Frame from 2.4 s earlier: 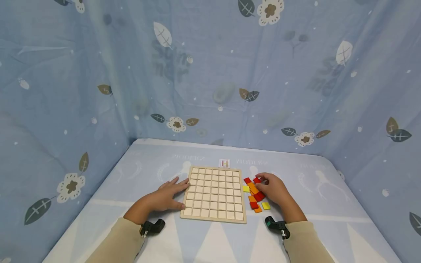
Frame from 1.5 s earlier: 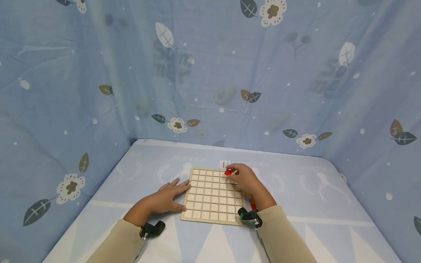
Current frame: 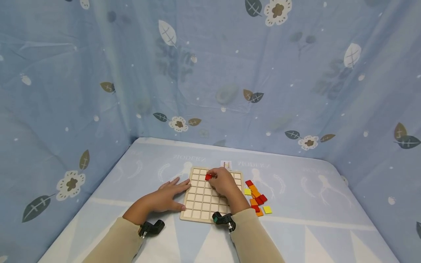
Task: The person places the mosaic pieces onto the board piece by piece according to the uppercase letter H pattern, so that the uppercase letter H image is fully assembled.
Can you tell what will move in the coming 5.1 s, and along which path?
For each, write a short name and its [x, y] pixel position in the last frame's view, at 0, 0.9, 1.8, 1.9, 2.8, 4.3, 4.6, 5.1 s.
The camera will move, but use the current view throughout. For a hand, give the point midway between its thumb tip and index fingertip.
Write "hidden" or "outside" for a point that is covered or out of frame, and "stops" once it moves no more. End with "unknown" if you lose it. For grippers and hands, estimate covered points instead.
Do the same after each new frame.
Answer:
red square tile: [249, 183] [249, 183] hidden hidden [250, 182] [230, 174] [218, 177] [210, 184]
right hand: [206, 177] [205, 179] [230, 175] [236, 177] [246, 184] [226, 173] [214, 179] [207, 184]

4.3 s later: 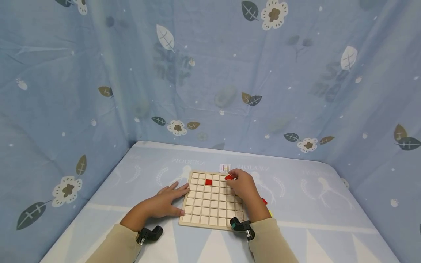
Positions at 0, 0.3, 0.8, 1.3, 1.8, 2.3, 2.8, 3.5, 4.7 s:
red square tile: [230, 178] [217, 181] [209, 188] stops
right hand: [225, 177] [213, 182] [206, 188] [204, 188] [204, 187] [205, 187] [213, 181] [246, 187] [258, 204]

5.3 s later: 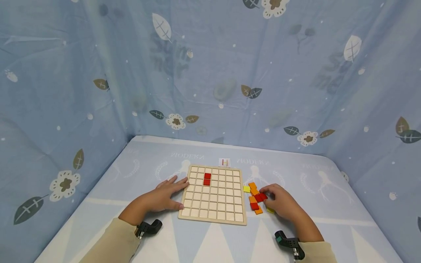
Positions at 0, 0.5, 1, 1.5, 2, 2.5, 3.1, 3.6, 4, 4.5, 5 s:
red square tile: [262, 196] [263, 195] [259, 190] [248, 185] [232, 181] [214, 183] [207, 187] stops
right hand: [259, 198] [260, 198] [256, 192] [244, 187] [228, 183] [210, 185] [203, 189] [203, 189] [203, 190] [204, 190] [226, 186]

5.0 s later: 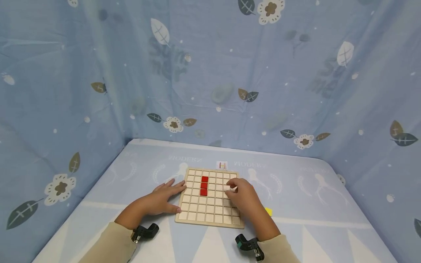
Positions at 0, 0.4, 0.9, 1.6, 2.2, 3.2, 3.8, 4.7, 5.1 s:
red square tile: [252, 200] [252, 200] [252, 200] [253, 198] [253, 197] [245, 194] [228, 192] [204, 197] [204, 199]
right hand: [223, 188] [244, 194] [248, 203] [251, 200] [251, 199] [242, 196] [225, 193] [202, 198] [202, 199]

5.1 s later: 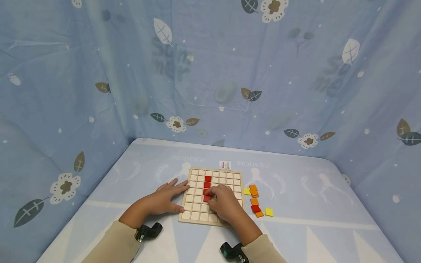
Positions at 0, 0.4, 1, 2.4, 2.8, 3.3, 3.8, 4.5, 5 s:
right hand: [205, 199] [203, 201] [202, 201] [226, 193] [243, 199] [249, 208] [249, 210] [251, 210] [251, 205]

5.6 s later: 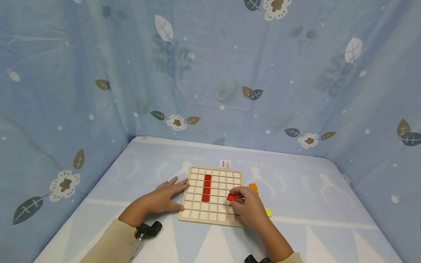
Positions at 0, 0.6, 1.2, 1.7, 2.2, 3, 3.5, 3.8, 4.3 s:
red square tile: [232, 197] [206, 201] [205, 207] stops
right hand: [229, 199] [203, 202] [202, 207] [202, 206] [202, 205] [207, 199] [232, 188] [243, 190] [245, 192]

